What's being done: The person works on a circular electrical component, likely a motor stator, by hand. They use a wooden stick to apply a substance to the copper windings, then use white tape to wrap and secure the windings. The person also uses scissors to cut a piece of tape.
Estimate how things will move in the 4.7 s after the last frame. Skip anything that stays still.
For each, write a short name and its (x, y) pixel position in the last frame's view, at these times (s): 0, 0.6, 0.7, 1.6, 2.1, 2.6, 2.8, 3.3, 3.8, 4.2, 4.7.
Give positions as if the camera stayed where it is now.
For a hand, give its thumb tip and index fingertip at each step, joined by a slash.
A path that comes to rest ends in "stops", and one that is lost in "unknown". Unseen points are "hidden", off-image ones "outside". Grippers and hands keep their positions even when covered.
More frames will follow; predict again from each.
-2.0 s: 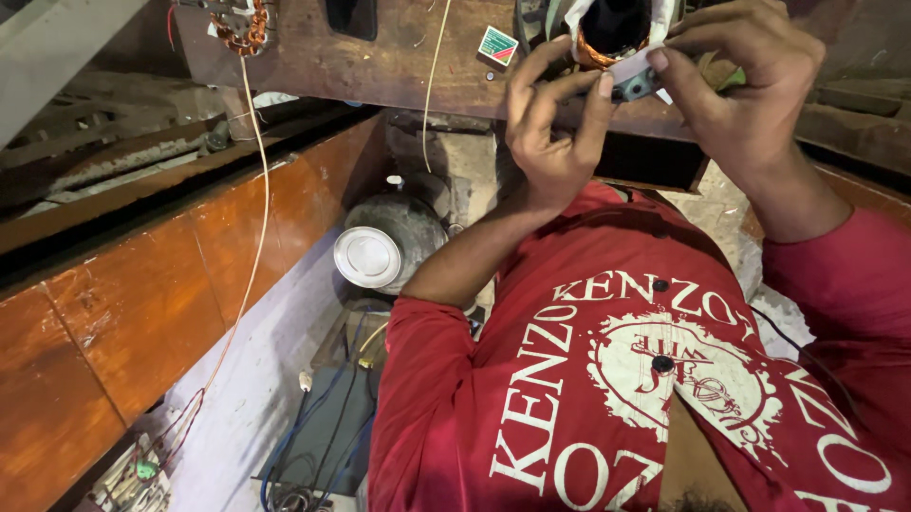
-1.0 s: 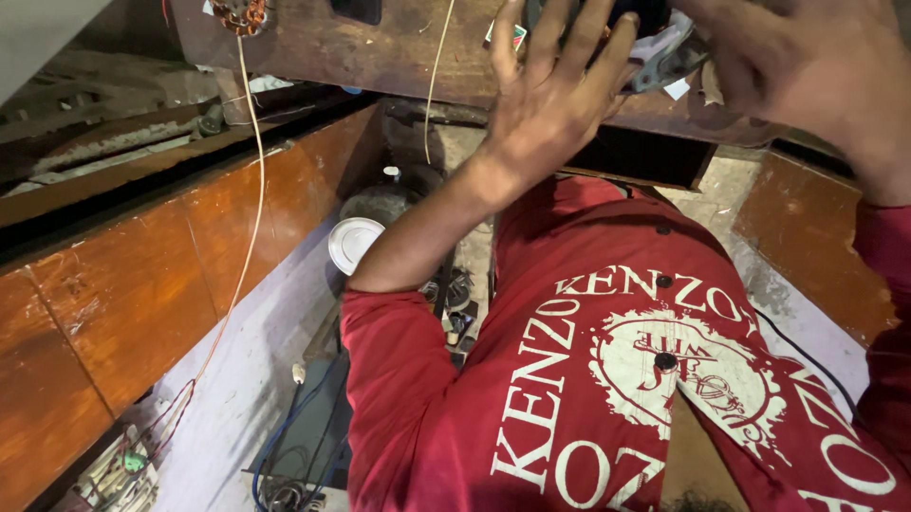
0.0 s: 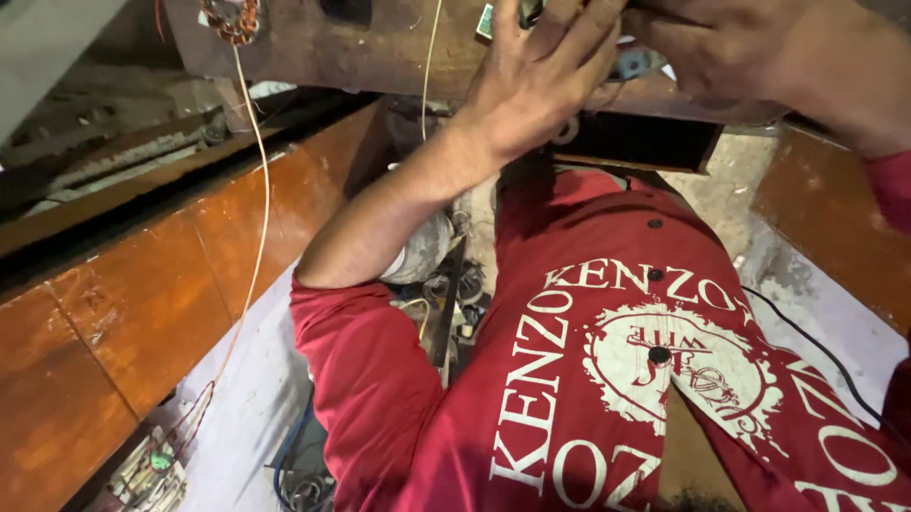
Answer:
motor stator in green housing: (633, 43) outside outside outside outside outside outside outside outside outside outside
roll of masking tape: hidden (749, 52) (749, 72) (773, 89) (764, 24) stops
strip of white tape: hidden hidden hidden (718, 106) (629, 174) (727, 50) (719, 49) (641, 19) outside outside outside
left hand: (580, 69)/(604, 20) (679, 150)/(680, 124) (716, 131)/(712, 94) (707, 118)/(690, 114) (605, 207)/(605, 173) (606, 58)/(569, 14) (591, 49)/(571, 33) (599, 43)/outside outside outside outside
right hand: (664, 61)/(637, 23) (737, 101)/(746, 76) (740, 113)/(752, 88) (734, 121)/(743, 114) (700, 126)/(738, 86) (742, 74)/(766, 65) (734, 64)/(758, 55) (668, 30)/(691, 10) (690, 18)/outside (645, 25)/outside (666, 13)/(673, 0)

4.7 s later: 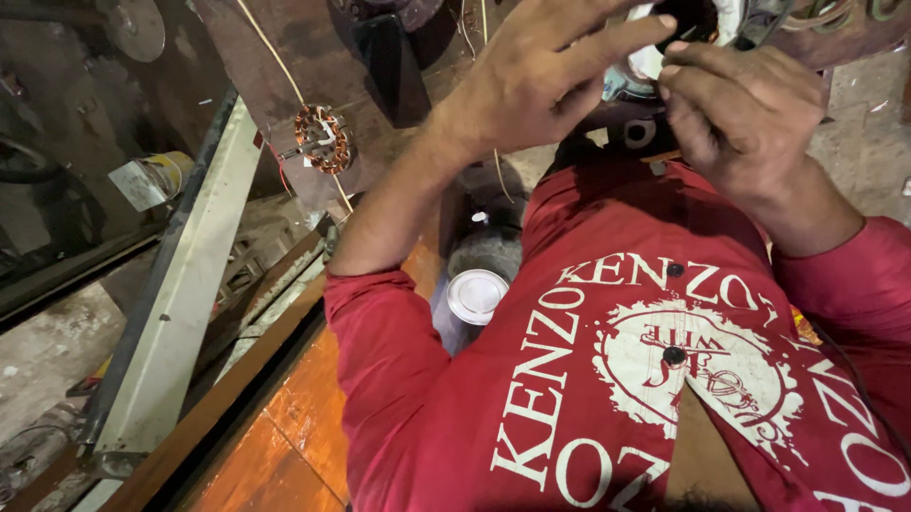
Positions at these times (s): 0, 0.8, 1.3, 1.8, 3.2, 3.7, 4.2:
motor stator in green housing: (686, 26) (697, 23) (709, 21) (697, 20) (693, 32) (652, 23) (663, 39)
strip of white tape: (646, 61) (651, 62) (665, 66) (694, 64) hidden hidden hidden
left hand: (598, 65)/(650, 26) (614, 82)/(634, 61) (629, 66)/(659, 47) (662, 61)/outside (646, 110)/(643, 44) (646, 53)/(604, 58) (637, 57)/(609, 72)
right hand: (675, 79)/(676, 73) (667, 103)/(673, 80) (668, 83)/(691, 56) (690, 83)/(736, 46) (683, 80)/(697, 44) unknown

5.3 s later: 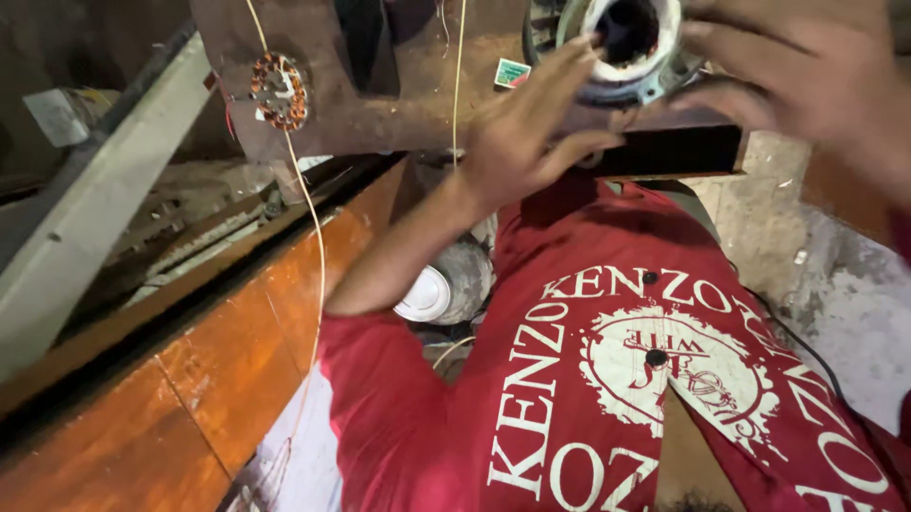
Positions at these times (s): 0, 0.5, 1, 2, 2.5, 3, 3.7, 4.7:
motor stator in green housing: (626, 33) (698, 19) stops
bundle of thin pale sticks: hidden hidden (629, 115) (643, 118) (684, 93) (673, 71) (676, 71) (691, 76)
left hand: (600, 112)/(574, 47) (575, 122)/(565, 70) (633, 133)/(636, 113) (638, 133)/(652, 119) (637, 86)/(675, 51) (647, 65)/(699, 19) (663, 76)/(723, 12) (657, 81)/(672, 72)
right hand: (703, 85)/(702, 42) (655, 127)/(678, 113) (664, 130)/(684, 121) (648, 142)/(664, 131) (718, 114)/(719, 106) (715, 87)/(711, 75) (720, 78)/(727, 65) (744, 84)/(755, 63)

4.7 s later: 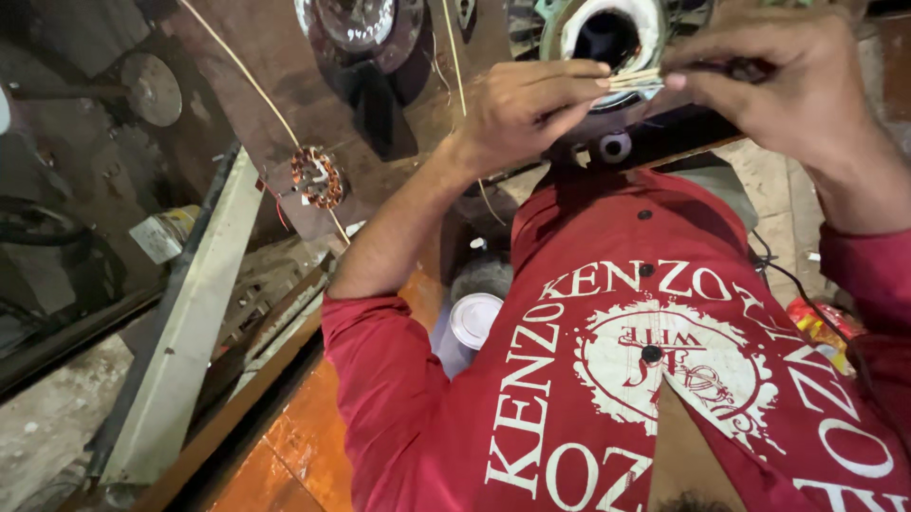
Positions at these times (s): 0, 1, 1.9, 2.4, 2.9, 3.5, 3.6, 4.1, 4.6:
motor stator in green housing: (608, 40) (616, 37) (594, 7) (602, 4) (658, 15) (658, 15) (658, 15) hidden hidden
bundle of thin pale sticks: (635, 80) (629, 78) (716, 10) (714, 33) (702, 34) (724, 20) (724, 20) hidden hidden
left hand: (591, 99)/(599, 90) (599, 107)/(604, 91) (639, 86)/(663, 61) (646, 101)/(654, 73) (656, 111)/(640, 83) (674, 183)/(666, 159) (662, 187)/(649, 164) (591, 277)/(574, 276) (602, 256)/(592, 248)
right hand: (677, 78)/(679, 57) (632, 34)/outside (663, 29)/(627, 24) (670, 38)/(607, 50) (799, 56)/(789, 5) (790, 116)/(798, 99) (761, 136)/(775, 121) (704, 118)/(710, 107) (680, 137)/(678, 126)

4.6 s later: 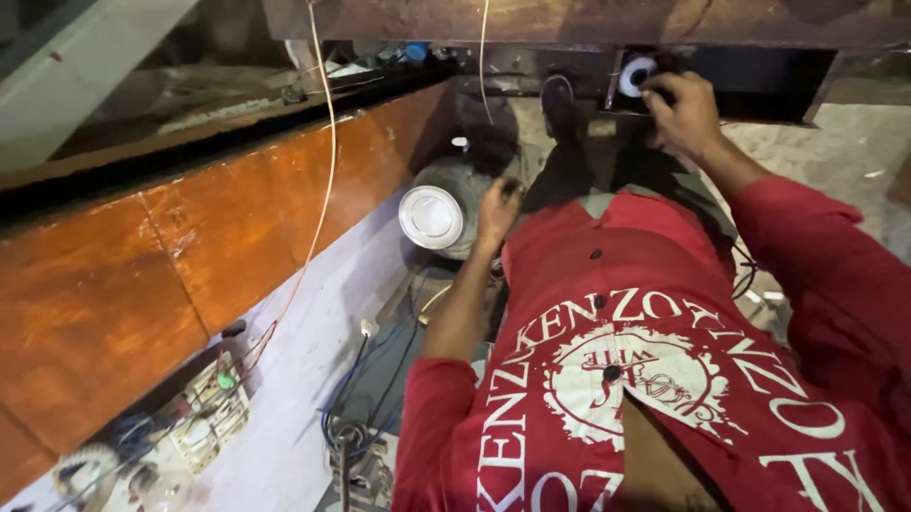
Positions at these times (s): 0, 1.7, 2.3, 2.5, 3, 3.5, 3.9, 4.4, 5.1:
green-handled scissors: hidden hidden (666, 112) (557, 133) (539, 122) (540, 102) (534, 97) (535, 114) outside
length of white thread: hidden (470, 106) (376, 145) (382, 180) (481, 107) (500, 89) (515, 115) (529, 81) (419, 139)
left hand: (523, 180)/(518, 170) (409, 130)/(423, 131) (303, 188)/(354, 165) (305, 241)/(354, 213) (458, 145)/(428, 116) (482, 109)/(489, 111) (508, 145)/(512, 147) (531, 96)/(534, 71) (383, 133)/(391, 126)
right hand: (645, 91)/(648, 81) outside (669, 151)/(648, 117) (571, 149)/(553, 140) (544, 160)/(526, 118) (550, 120)/(527, 111) (591, 82)/(532, 134) (585, 125)/(527, 136) outside

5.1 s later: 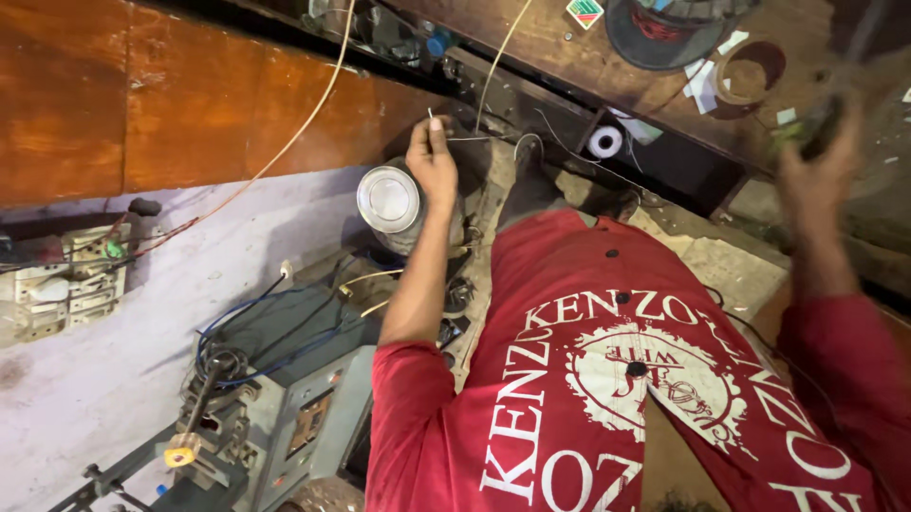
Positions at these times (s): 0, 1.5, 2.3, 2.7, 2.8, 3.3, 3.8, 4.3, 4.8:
green-handled scissors: (833, 100) outside outside outside outside outside outside stops
length of white thread: (467, 138) outside outside outside outside outside outside outside outside
left hand: (437, 117)/(446, 115) outside outside outside outside outside outside outside outside
right hand: (781, 146)/(845, 98) outside outside outside outside outside outside outside outside

